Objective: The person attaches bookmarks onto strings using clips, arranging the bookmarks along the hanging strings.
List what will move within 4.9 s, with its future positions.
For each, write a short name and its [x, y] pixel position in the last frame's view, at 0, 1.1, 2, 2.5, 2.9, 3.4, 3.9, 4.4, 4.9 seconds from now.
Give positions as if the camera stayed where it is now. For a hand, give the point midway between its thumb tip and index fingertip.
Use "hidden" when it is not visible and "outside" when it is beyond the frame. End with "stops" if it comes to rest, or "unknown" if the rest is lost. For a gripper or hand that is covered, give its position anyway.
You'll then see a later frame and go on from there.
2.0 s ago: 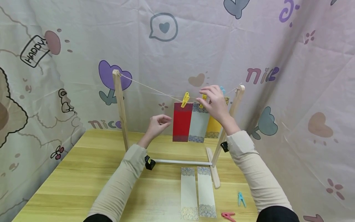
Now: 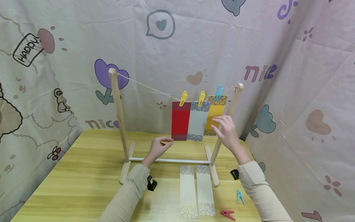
left hand: [169, 143] [174, 155] [176, 160] [177, 162] [178, 164] [178, 167] [180, 170] [182, 175] [184, 179]
right hand: [209, 123] [218, 143] [217, 157] [216, 164] [216, 169] [217, 176] [217, 184] [219, 191] [219, 201]

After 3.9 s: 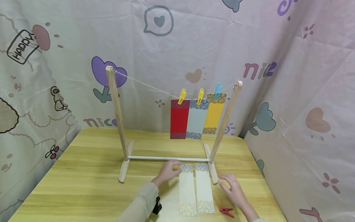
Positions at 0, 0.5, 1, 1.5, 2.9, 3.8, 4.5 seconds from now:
left hand: [178, 169] [181, 173] [183, 177] [184, 179] stops
right hand: [216, 183] [218, 190] [218, 199] [218, 203] [221, 210] [221, 216] [221, 209]

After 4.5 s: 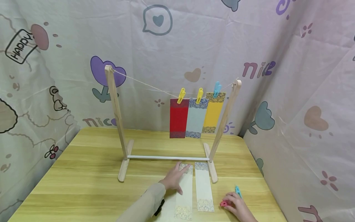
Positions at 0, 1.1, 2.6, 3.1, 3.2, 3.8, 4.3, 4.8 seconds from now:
cream bookmark with patterned ends: [185, 191] [183, 188] [180, 186] [180, 184] [180, 183] [178, 179] [176, 176] [175, 173]
red plastic clothespin: [225, 204] [222, 200] [217, 191] [214, 183] [213, 182] [210, 173] [206, 163] [201, 154]
left hand: [184, 181] [180, 178] [177, 176] [176, 174] [176, 174] [175, 169] [173, 165] [171, 163]
right hand: [221, 207] [218, 203] [214, 193] [212, 185] [211, 183] [209, 174] [206, 165] [201, 155]

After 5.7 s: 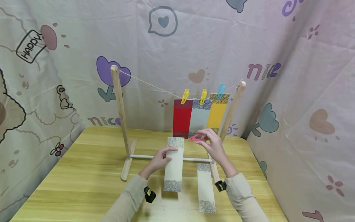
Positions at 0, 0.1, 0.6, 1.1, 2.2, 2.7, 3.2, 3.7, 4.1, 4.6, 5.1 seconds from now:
cream bookmark with patterned ends: [174, 164] [173, 163] [170, 158] [169, 154] [164, 140] [161, 133] [159, 126] [160, 124] [159, 120] [160, 118] [159, 118]
red plastic clothespin: [196, 138] [195, 136] [189, 127] [186, 116] [178, 95] [175, 91] [174, 89] [172, 90] [171, 91] [170, 92] [169, 93]
left hand: [170, 156] [169, 155] [166, 150] [165, 146] [159, 134] [155, 126] [154, 120] [155, 118] [155, 115] stops
right hand: [194, 139] [193, 137] [187, 126] [185, 115] [178, 94] [176, 88] [174, 87] [172, 87] [170, 88] [168, 89] [166, 91]

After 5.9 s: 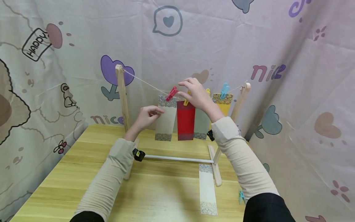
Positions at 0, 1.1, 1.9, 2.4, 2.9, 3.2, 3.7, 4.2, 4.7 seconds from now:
left hand: [157, 114] [153, 120] [156, 129] [160, 134] [162, 138] [164, 140] [167, 144] [170, 146] [171, 151]
right hand: [174, 88] [192, 94] [203, 107] [207, 117] [212, 128] [214, 131] [217, 137] [220, 144] [221, 152]

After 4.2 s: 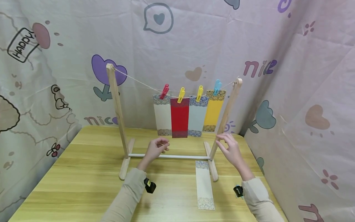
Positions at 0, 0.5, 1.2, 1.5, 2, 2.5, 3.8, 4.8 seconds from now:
left hand: [165, 144] [167, 149] [169, 154] [170, 156] [173, 161] [177, 163] [184, 167] [192, 174]
right hand: [214, 141] [216, 148] [218, 158] [219, 161] [220, 168] [220, 174] [220, 180] [228, 189]

